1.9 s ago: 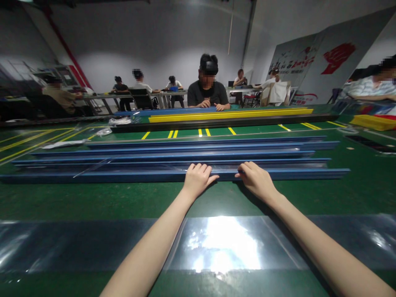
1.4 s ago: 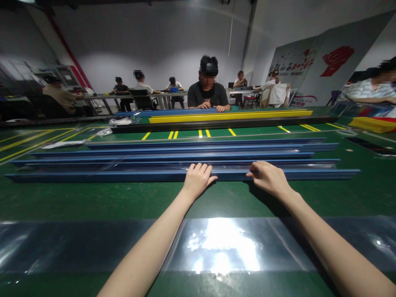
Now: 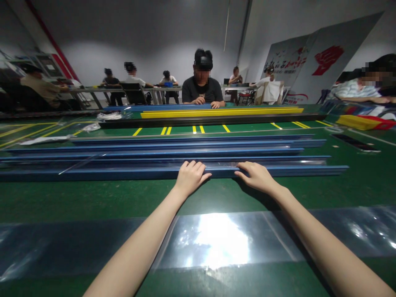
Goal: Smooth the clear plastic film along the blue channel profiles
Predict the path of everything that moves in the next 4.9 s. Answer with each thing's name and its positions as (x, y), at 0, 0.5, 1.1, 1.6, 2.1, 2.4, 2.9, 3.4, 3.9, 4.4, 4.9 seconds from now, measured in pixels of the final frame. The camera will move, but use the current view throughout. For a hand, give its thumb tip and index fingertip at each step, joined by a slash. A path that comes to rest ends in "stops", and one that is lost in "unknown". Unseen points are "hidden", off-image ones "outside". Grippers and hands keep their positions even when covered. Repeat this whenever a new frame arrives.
long blue channel profile lined with clear film: (170, 171) (170, 171) (171, 171) (171, 171) (171, 171) (171, 171) (172, 171) (172, 171) (173, 172) (179, 171) (197, 171)
right hand: (236, 172)/(235, 169) (235, 175)/(233, 168) (236, 176)/(232, 168) (236, 176)/(233, 168) (233, 173)/(232, 168) (234, 171)/(233, 168) (232, 171)/(228, 171) (226, 173)/(227, 172) (228, 172)/(231, 173) (235, 171)/(240, 173) (251, 170)/(255, 172)

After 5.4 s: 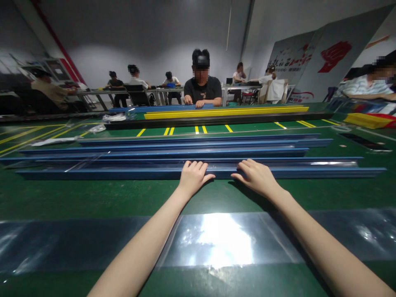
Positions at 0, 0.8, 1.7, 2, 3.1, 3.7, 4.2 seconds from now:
long blue channel profile lined with clear film: (200, 171) (205, 171) (214, 170) (215, 170) (220, 170) stops
right hand: (233, 175)/(240, 172) (238, 171)/(245, 171) (232, 173)/(241, 171) (234, 171)/(243, 172) (241, 170)/(247, 172) (235, 174)/(234, 169) (236, 173)/(235, 170)

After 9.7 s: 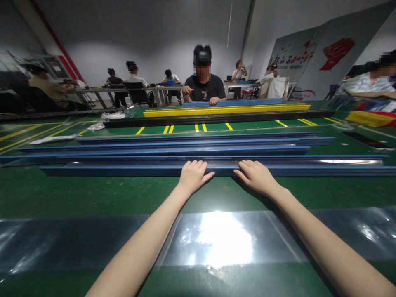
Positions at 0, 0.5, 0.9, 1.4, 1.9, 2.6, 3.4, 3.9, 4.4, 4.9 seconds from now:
long blue channel profile lined with clear film: (221, 168) (221, 168) (222, 168) (222, 168) (223, 168) (224, 168) (230, 169) (234, 169) (235, 168) (238, 169)
right hand: (235, 172)/(240, 172) (235, 172)/(240, 172) (235, 172)/(240, 172) (235, 172)/(240, 172) (229, 171)/(231, 170) (223, 172)/(231, 170) (235, 171)/(238, 171) (251, 169)/(254, 170) (233, 173)/(239, 171) (241, 170)/(245, 172)

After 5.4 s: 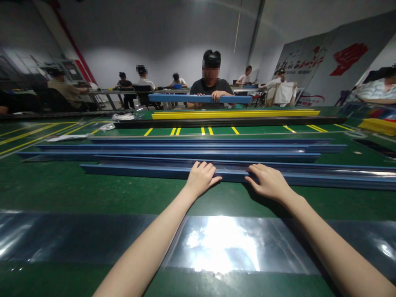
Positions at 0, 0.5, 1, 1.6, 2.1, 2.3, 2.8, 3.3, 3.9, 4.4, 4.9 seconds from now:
right hand: (247, 177)/(248, 176) (242, 179)/(238, 172) (233, 178)/(229, 172) stops

